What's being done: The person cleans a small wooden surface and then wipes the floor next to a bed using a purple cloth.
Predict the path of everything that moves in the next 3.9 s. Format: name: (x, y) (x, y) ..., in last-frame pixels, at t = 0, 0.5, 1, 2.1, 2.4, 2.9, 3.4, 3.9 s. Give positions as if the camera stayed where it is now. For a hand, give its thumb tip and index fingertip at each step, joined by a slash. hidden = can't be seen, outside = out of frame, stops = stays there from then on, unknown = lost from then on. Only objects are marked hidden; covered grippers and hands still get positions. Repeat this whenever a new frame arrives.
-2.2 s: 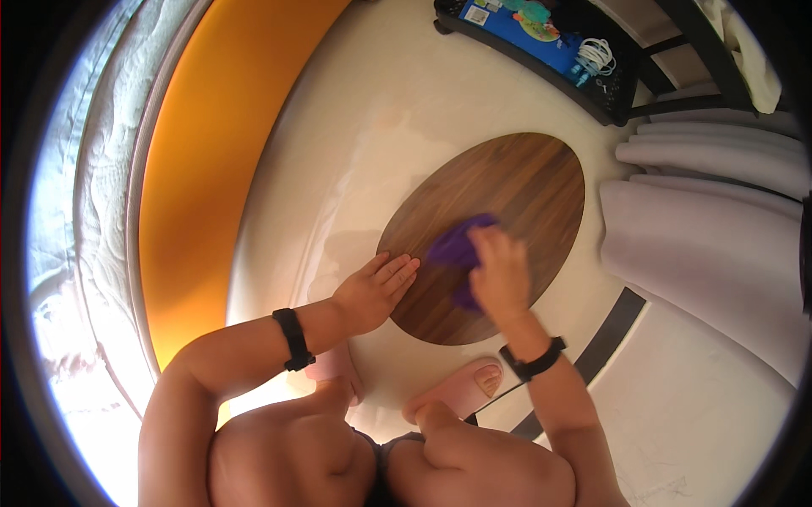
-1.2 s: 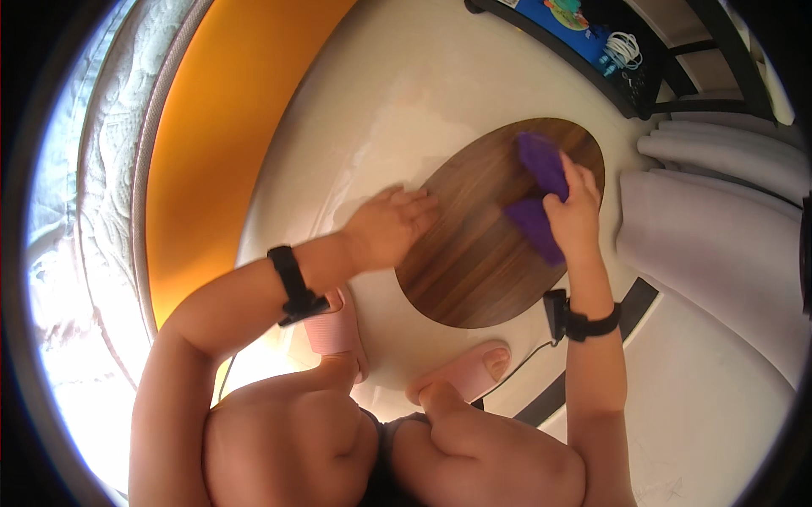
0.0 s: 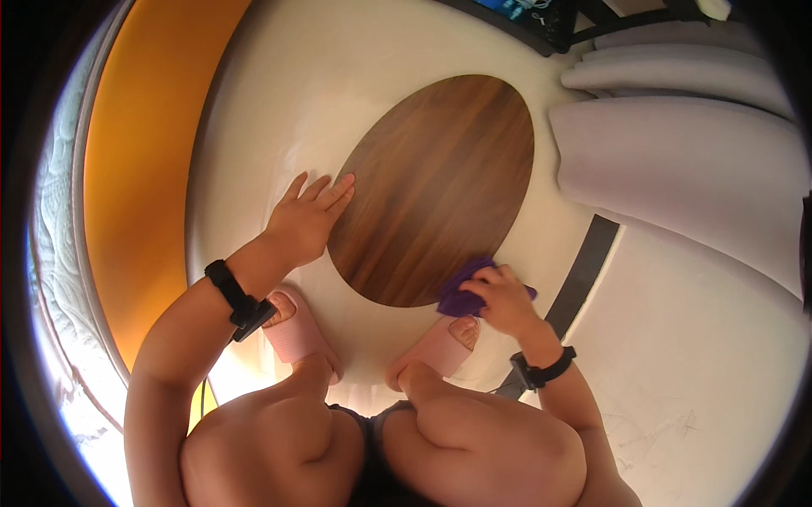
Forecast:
purple cloth: (472, 288) (538, 283) stops
oval wooden board: (431, 190) (432, 187) (452, 194) (647, 203) (685, 173) (635, 281) (636, 284) (607, 331)
left hand: (316, 220)/(348, 188) (323, 206)/(323, 187) (345, 208)/(348, 208) (375, 265)/(385, 262) (367, 253)/(376, 254) (409, 227)/(415, 227) (405, 240)/(407, 241) (450, 255)/(448, 261)
right hand: (486, 307)/(468, 288) (491, 259)/(488, 247) (514, 247)/(504, 231) (694, 238)/(697, 223) (702, 213)/(717, 209) (657, 339)/(667, 322) (648, 346)/(662, 326) (620, 399)/(632, 379)

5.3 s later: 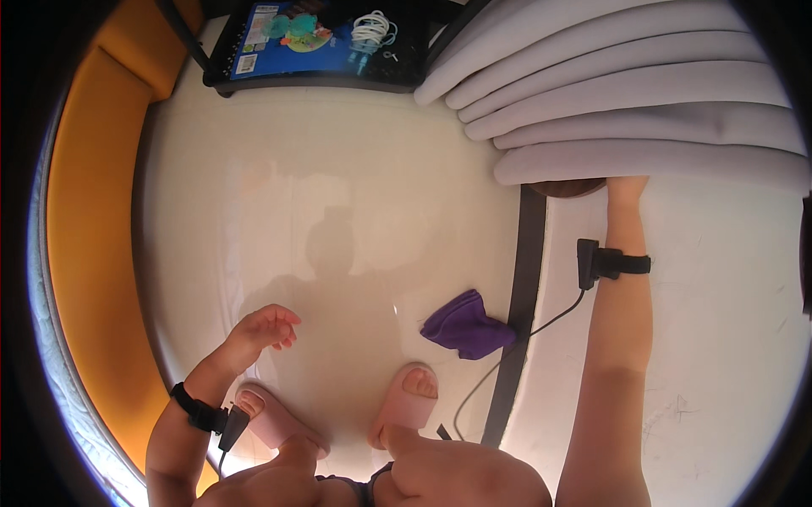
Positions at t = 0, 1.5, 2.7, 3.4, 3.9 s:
purple cloth: (467, 326) (464, 321) (323, 139) (278, 167) (253, 152)
left hand: (288, 323)/(296, 323) (264, 337)/(274, 334) (241, 340)/(249, 335) (240, 342)/(247, 336) (251, 347)/(257, 342)
right hand: (617, 135)/(630, 125) (474, 345)/(472, 318) (303, 155)/(313, 115) (299, 165)/(276, 143) (261, 165)/(242, 140)

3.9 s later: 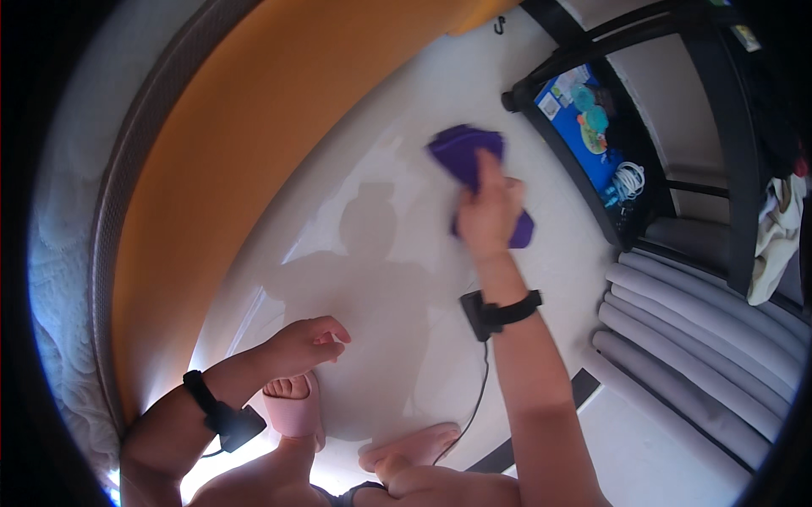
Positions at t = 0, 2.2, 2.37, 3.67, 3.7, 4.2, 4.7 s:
purple cloth: (475, 171) (401, 336) (446, 325) (516, 338) (537, 346) (409, 348) (464, 480)
left hand: (341, 351)/(343, 345) (102, 390)/(105, 348) unknown
right hand: (474, 192)/(482, 155) (394, 342)/(380, 323) (445, 333)/(433, 314) (523, 347)/(517, 326) (534, 358)/(539, 335) (413, 361)/(407, 339) (470, 475)/(475, 455)

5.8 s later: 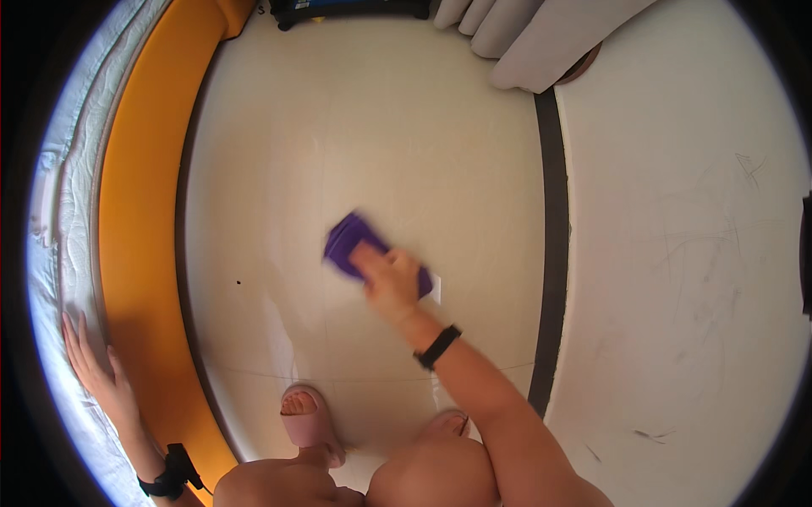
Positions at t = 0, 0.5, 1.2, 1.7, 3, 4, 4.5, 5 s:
purple cloth: (365, 252) (532, 234) (268, 337) (512, 275) (552, 328) (375, 325) (508, 369) (344, 448)
left hand: (96, 346)/(80, 314) (104, 369)/(79, 342) (155, 430)/(120, 409) (150, 419)/(117, 405) (145, 424)/(125, 394) (140, 432)/(119, 407) (131, 425)/(115, 402) (211, 457)/(204, 448)
right hand: (376, 278)/(361, 257) (531, 243)/(546, 221) (274, 337)/(271, 350) (528, 292)/(518, 265) (533, 335)/(564, 319) (395, 313)/(377, 321) (506, 389)/(517, 356) (368, 449)/(342, 430)

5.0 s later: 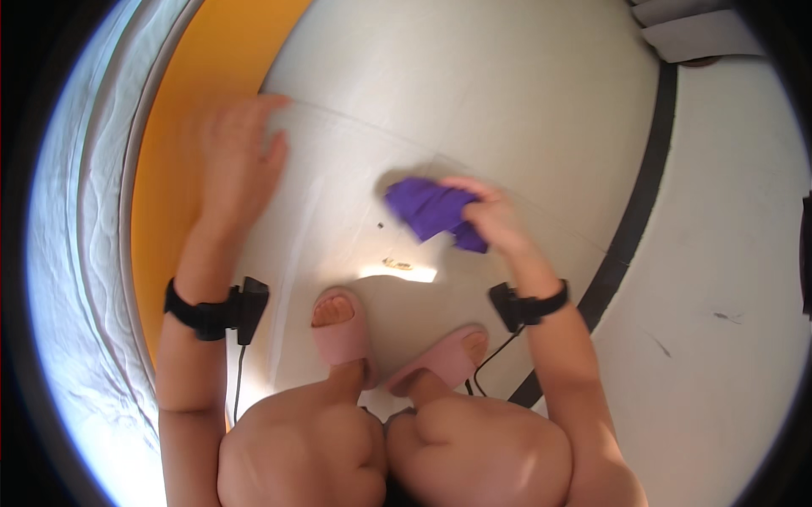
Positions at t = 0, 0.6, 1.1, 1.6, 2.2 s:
purple cloth: (434, 212) (578, 271) (469, 269) (462, 198) (563, 175)
small yellowish scrap: (397, 265) (397, 265) (364, 281) (403, 307) (403, 307)
left hand: (272, 135)/(283, 105) (389, 262)/(399, 259) (352, 283)/(361, 277) (371, 256)/(373, 251) (237, 153)/(243, 128)
right hand: (467, 217)/(443, 186) (570, 283)/(589, 264) (493, 283)/(486, 248) (481, 230)/(469, 208) (569, 190)/(573, 163)

